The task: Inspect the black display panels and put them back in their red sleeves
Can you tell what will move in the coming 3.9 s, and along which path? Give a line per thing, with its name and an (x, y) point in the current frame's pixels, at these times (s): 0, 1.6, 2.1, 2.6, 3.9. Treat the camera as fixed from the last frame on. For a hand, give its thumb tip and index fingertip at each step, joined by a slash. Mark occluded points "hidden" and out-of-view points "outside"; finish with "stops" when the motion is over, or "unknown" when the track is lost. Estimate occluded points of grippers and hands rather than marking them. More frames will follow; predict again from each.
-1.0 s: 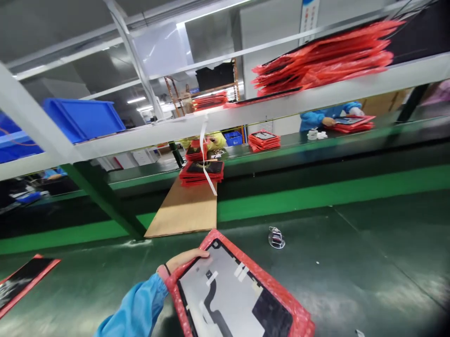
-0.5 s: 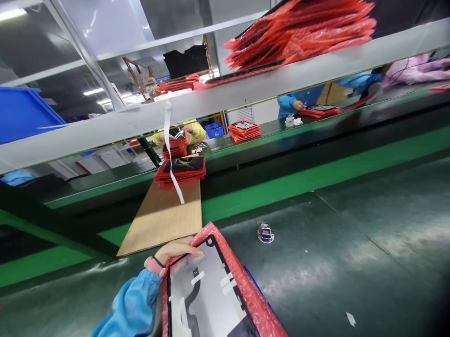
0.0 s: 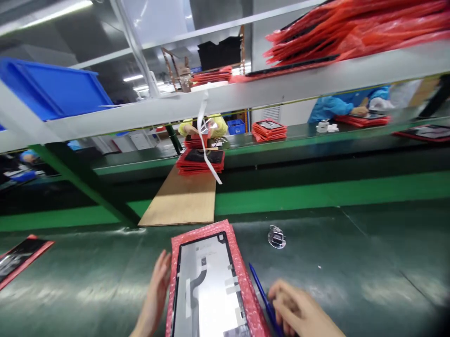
black display panel: (211, 295) (211, 295) (211, 295) (211, 295) (233, 306)
blue pen: (264, 297) (299, 269) (302, 271) (305, 274) (285, 288)
left hand: (165, 258)/(166, 248) (187, 280)/(175, 254) unknown
right hand: (264, 312)/(257, 300) (286, 265)/(278, 259) unknown

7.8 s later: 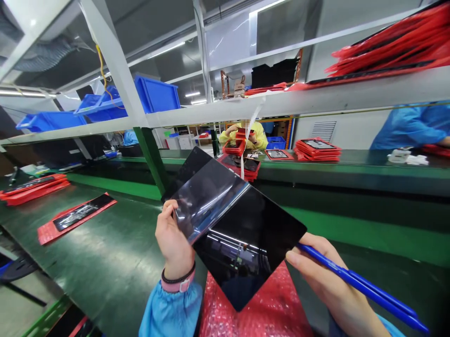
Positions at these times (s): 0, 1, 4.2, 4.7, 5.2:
black display panel: (236, 225) (247, 252) (261, 244) (265, 263) (265, 280)
blue pen: (359, 283) (339, 285) (336, 225) (349, 232) (341, 240)
left hand: (171, 206)/(174, 207) (183, 222)/(205, 229) (258, 263)/(231, 209) (221, 225)/(222, 193) (223, 221)/(221, 193)
right hand: (286, 248)/(279, 233) (274, 252)/(264, 233) (301, 215)/(320, 213) (309, 217)/(316, 205) unknown

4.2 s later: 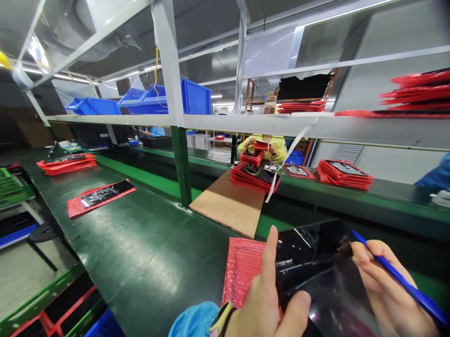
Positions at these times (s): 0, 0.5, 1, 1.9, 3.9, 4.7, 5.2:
black display panel: (320, 286) (332, 313) outside outside (192, 278) (207, 288) (207, 288)
red bubble-wrap sleeve: (245, 271) (245, 271) (245, 271) (245, 271) (185, 325) (163, 325) (163, 325)
blue pen: (401, 279) (413, 290) (393, 293) (369, 296) outside outside outside
left hand: (306, 302)/(268, 230) (266, 249)/(261, 211) (263, 243)/(258, 210) (247, 253)/(236, 231) (175, 267)/(187, 243) (236, 299)/(236, 282) (246, 290)/(242, 286)
right hand: (352, 255)/(373, 258) (358, 258)/(365, 246) unknown

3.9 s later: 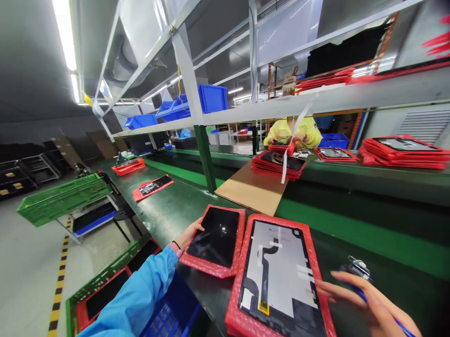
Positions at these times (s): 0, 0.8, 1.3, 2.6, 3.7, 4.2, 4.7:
black display panel: (217, 234) (223, 219) stops
black display panel: (280, 273) (280, 273) (281, 275) (298, 208) (312, 213) (336, 212) (283, 187)
red bubble-wrap sleeve: (214, 268) (200, 250) stops
blue pen: (380, 311) (343, 302) (343, 289) (415, 261) (404, 254) outside (382, 251)
left hand: (205, 230)/(213, 216) (250, 249)/(251, 240) (257, 243)/(255, 241) (274, 202)/(267, 183) (315, 272)/(321, 266) (265, 193)/(264, 197) (238, 189)/(241, 188)
right hand: (364, 283)/(333, 270) (297, 285)/(316, 303) (302, 268)/(319, 292) (338, 218)/(343, 223) (369, 227)/(334, 205) (426, 258)/(356, 227) (335, 223)/(341, 191)

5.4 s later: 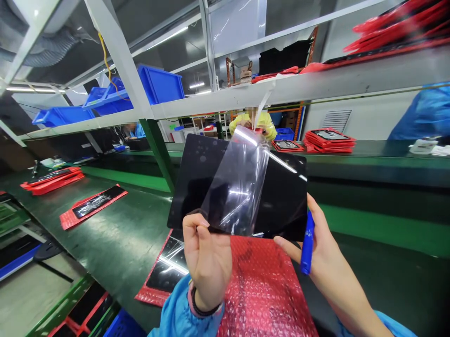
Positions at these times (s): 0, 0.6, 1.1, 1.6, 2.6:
black display panel: (239, 189) (246, 196) (245, 217) (243, 224) (254, 234)
blue pen: (308, 242) (348, 279) (382, 291) (408, 300) (329, 273)
left hand: (203, 223)/(206, 226) (187, 194)/(189, 194) (189, 194)/(191, 196) (187, 196)/(190, 202) (211, 227)/(219, 236)
right hand: (276, 228)/(301, 190) (290, 256)/(300, 206) (303, 242)/(290, 244) (306, 245)/(299, 273) (291, 263)/(305, 247)

